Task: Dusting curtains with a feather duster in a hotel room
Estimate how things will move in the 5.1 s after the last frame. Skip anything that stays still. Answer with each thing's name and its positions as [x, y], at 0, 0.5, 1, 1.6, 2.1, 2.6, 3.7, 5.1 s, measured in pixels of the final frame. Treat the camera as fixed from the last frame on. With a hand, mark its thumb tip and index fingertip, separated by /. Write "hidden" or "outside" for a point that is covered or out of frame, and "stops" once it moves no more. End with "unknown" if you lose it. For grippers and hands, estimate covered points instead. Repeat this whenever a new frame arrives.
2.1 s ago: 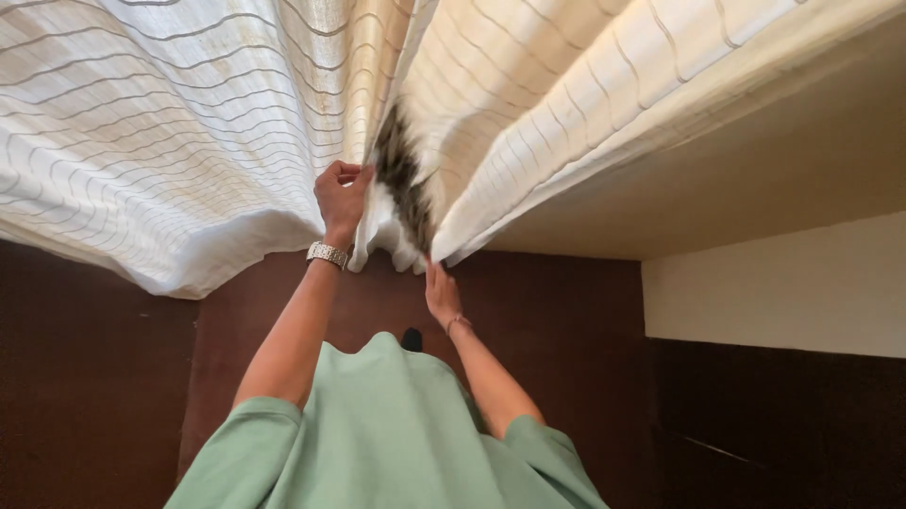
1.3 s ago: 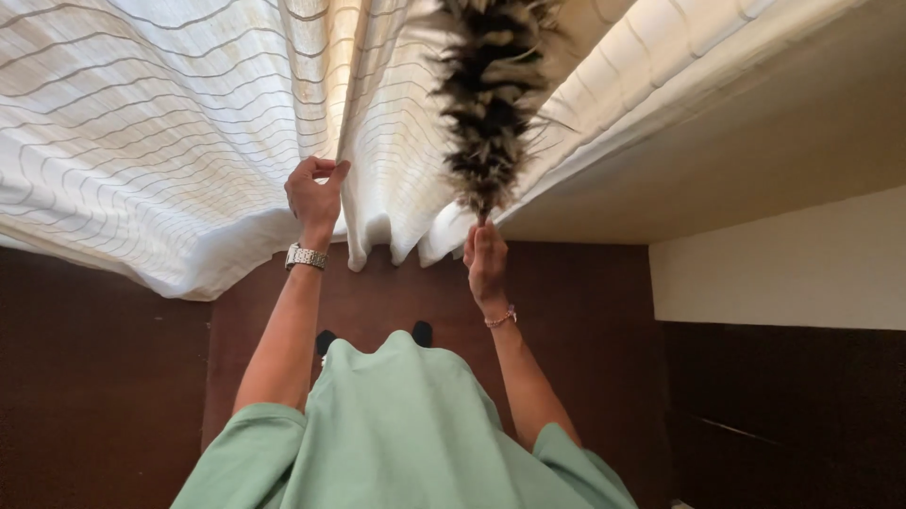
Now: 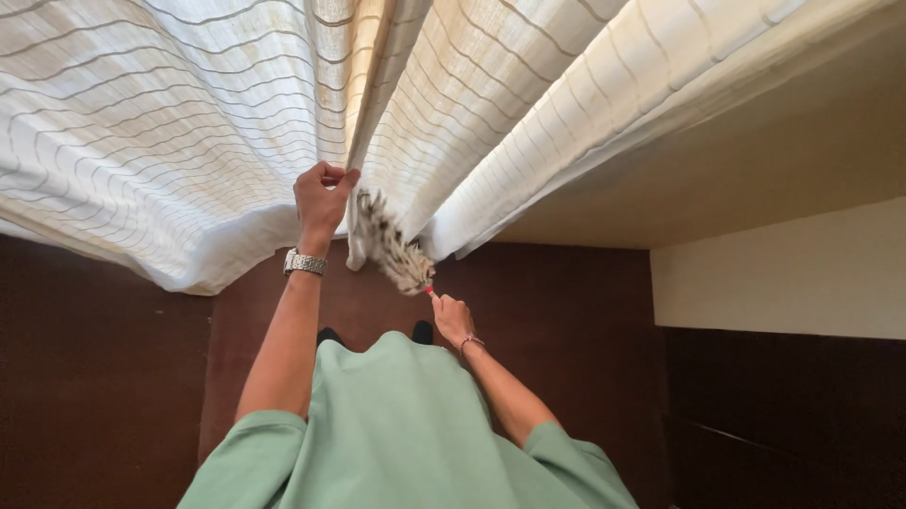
feather duster: [395, 250] [448, 118] outside [522, 89] outside [390, 241] [352, 189] [247, 140]
cream striped curtain: [326, 120] [344, 66] [376, 14] outside outside outside [285, 46] [285, 46]
left hand: [359, 174]/[350, 178] [400, 176]/[390, 180] [444, 194]/[432, 197] [450, 169]/[441, 171] [424, 145]/[417, 131] [323, 195]/[308, 186] [258, 228]/[252, 223] [209, 309]/[207, 308]
right hand: [433, 296]/[441, 310] [472, 235]/[464, 246] [641, 52]/[627, 24] [539, 195]/[526, 205] [477, 52]/[466, 53] [451, 275]/[460, 290] [437, 227]/[433, 230] [368, 209]/[370, 212]

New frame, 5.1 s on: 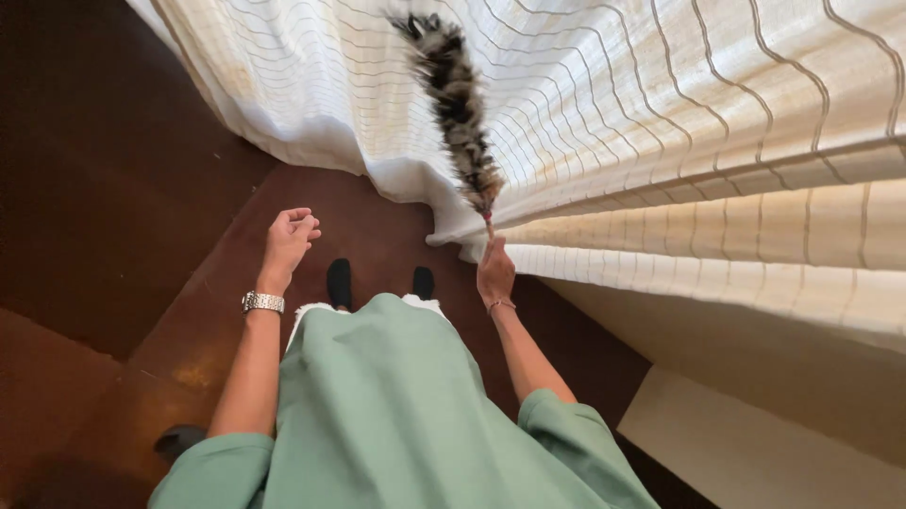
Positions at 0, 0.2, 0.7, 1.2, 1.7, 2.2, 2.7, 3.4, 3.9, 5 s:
feather duster: [456, 113] [472, 300] [447, 110] [466, 256] [472, 281] [493, 69] [464, 160] outside [454, 280] [447, 268]
left hand: [310, 218]/[308, 213] [314, 228]/[310, 223] [344, 237]/[344, 233] [328, 281]/[330, 277] [318, 280]/[318, 277] [339, 255]/[338, 251] [333, 227]/[332, 223] [344, 241]/[343, 239] [332, 257]/[329, 256] [318, 264]/[321, 262]
right hand: [491, 247]/[489, 247] [494, 307]/[505, 309] [504, 228]/[504, 230] [513, 284]/[520, 292] [506, 296]/[505, 296] [539, 205]/[525, 218] [481, 236]/[483, 241] [558, 120]/[529, 141] [480, 284]/[498, 287] [479, 289]/[493, 305]

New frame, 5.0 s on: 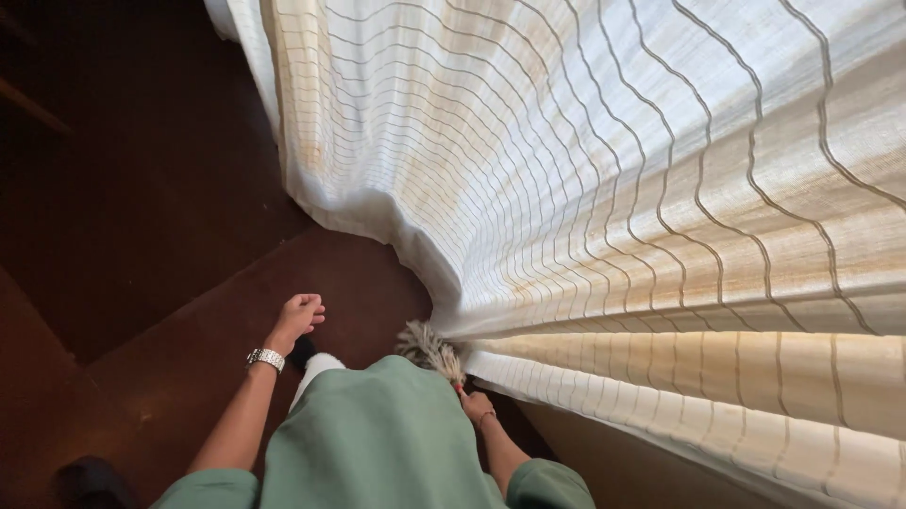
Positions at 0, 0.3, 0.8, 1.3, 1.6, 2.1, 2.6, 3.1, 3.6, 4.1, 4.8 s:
feather duster: [432, 352] [479, 182] [617, 95] [445, 324] [517, 120] [759, 17] [889, 5] outside [688, 40] [557, 126] [455, 282]
left hand: [319, 297]/[322, 299] [342, 286]/[343, 284] [349, 284]/[350, 280] [338, 290]/[342, 291] [368, 288]/[368, 286] [361, 287]/[362, 284] [353, 283]/[359, 282] [351, 288]/[357, 287] [343, 295]/[349, 295] [349, 293]/[352, 292] [343, 313]/[344, 312]
right hand: [457, 381]/[466, 404] [499, 275]/[491, 281] [553, 231]/[539, 237] [475, 369]/[483, 393] [530, 253]/[521, 267] [689, 169]/[658, 191] [757, 177]/[730, 180] [711, 159]/[691, 179] [625, 215]/[609, 226] [556, 253]/[550, 270] [507, 313]/[517, 321]

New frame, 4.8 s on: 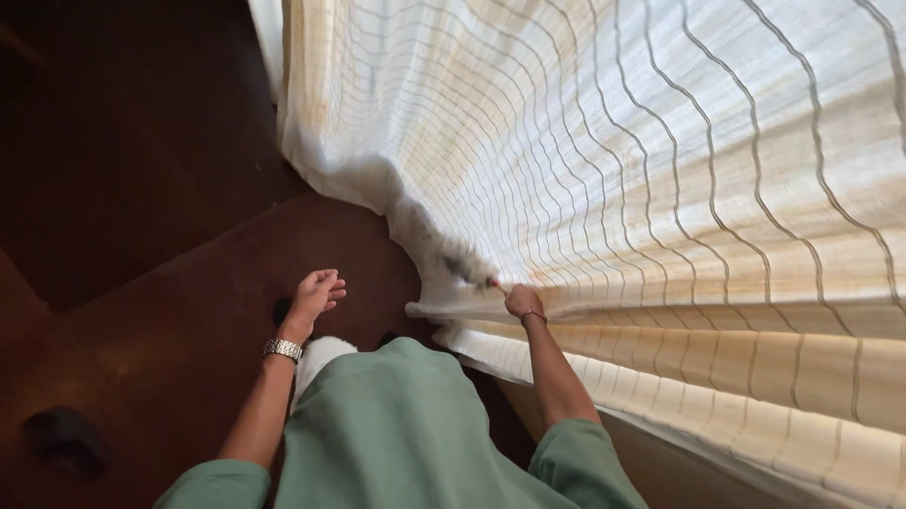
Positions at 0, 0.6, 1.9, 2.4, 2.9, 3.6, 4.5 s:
feather duster: [450, 254] [462, 296] [384, 175] [389, 152] [419, 215] [380, 141] [411, 238]
left hand: [333, 276]/[334, 275] [351, 316]/[350, 316] [330, 321]/[330, 321] [336, 344]/[334, 344] [338, 335]/[336, 335] [321, 289]/[321, 291] [293, 213]/[297, 218]
right hand: [501, 290]/[510, 299] [493, 287]/[499, 293] [443, 234]/[429, 219] [445, 212]/[431, 201] [462, 246]/[459, 242] [468, 196]/[469, 209] [434, 268]/[438, 299]

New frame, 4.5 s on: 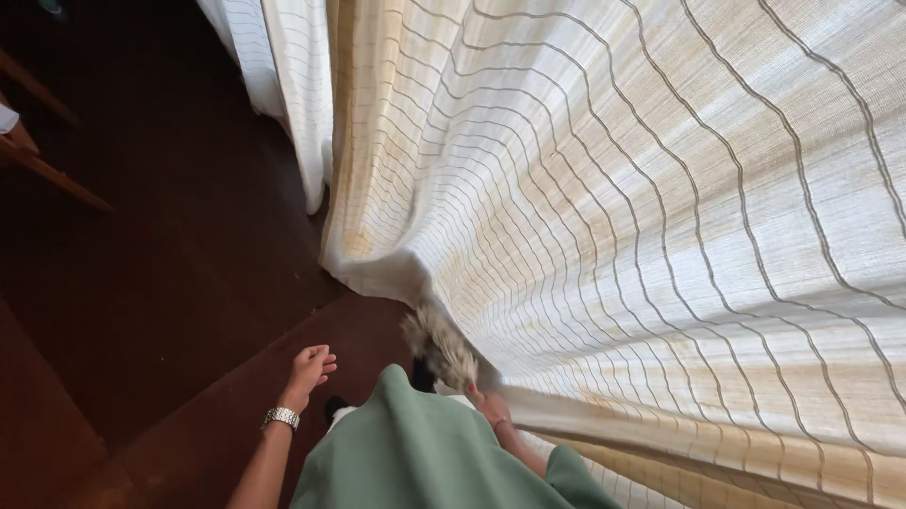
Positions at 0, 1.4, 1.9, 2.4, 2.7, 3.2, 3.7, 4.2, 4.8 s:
feather duster: [442, 348] [467, 45] [417, 301] [389, 212] outside [389, 189] outside outside [389, 209]
left hand: [325, 347]/[329, 349] [340, 320]/[339, 322] [343, 303]/[343, 306] [343, 310]/[346, 312] [343, 316]/[347, 318] [328, 323]/[332, 324] [323, 321]/[327, 323] [316, 326]/[320, 329] [307, 330]/[312, 331]
right hand: [468, 380]/[475, 411] [482, 177]/[465, 181] [461, 321]/[445, 310] [441, 272]/[441, 288] [583, 87]/[559, 86] [444, 251]/[444, 266] [491, 117]/[484, 136] outside [443, 240]/[456, 258]

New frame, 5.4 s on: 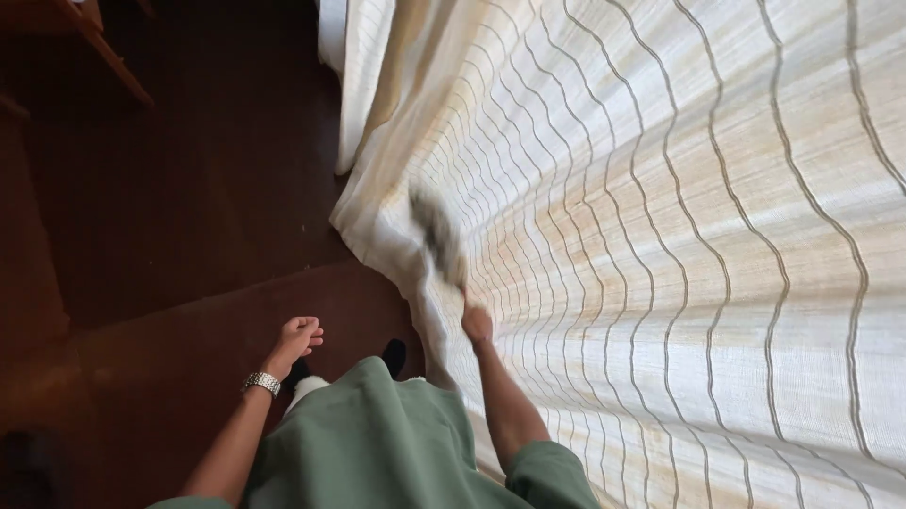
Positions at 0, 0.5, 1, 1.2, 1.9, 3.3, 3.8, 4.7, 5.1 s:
feather duster: [440, 236] [423, 262] [444, 314] [433, 362] [432, 356] [423, 326] [436, 285] [408, 257] [430, 361]
left hand: [317, 318]/[313, 320] [323, 317]/[321, 318] [321, 317]/[319, 319] [302, 340]/[300, 342] [325, 369]/[324, 372] [334, 455]/[336, 453] [333, 361]/[335, 359] [378, 329]/[382, 328] [359, 275]/[363, 276]
right hand: [462, 299]/[468, 317] [445, 310]/[446, 316] [469, 361]/[470, 360] [468, 387]/[465, 379] [461, 369]/[462, 365] [454, 345]/[454, 343] [465, 297]/[465, 294] [443, 353]/[442, 346] [439, 388]/[441, 382]

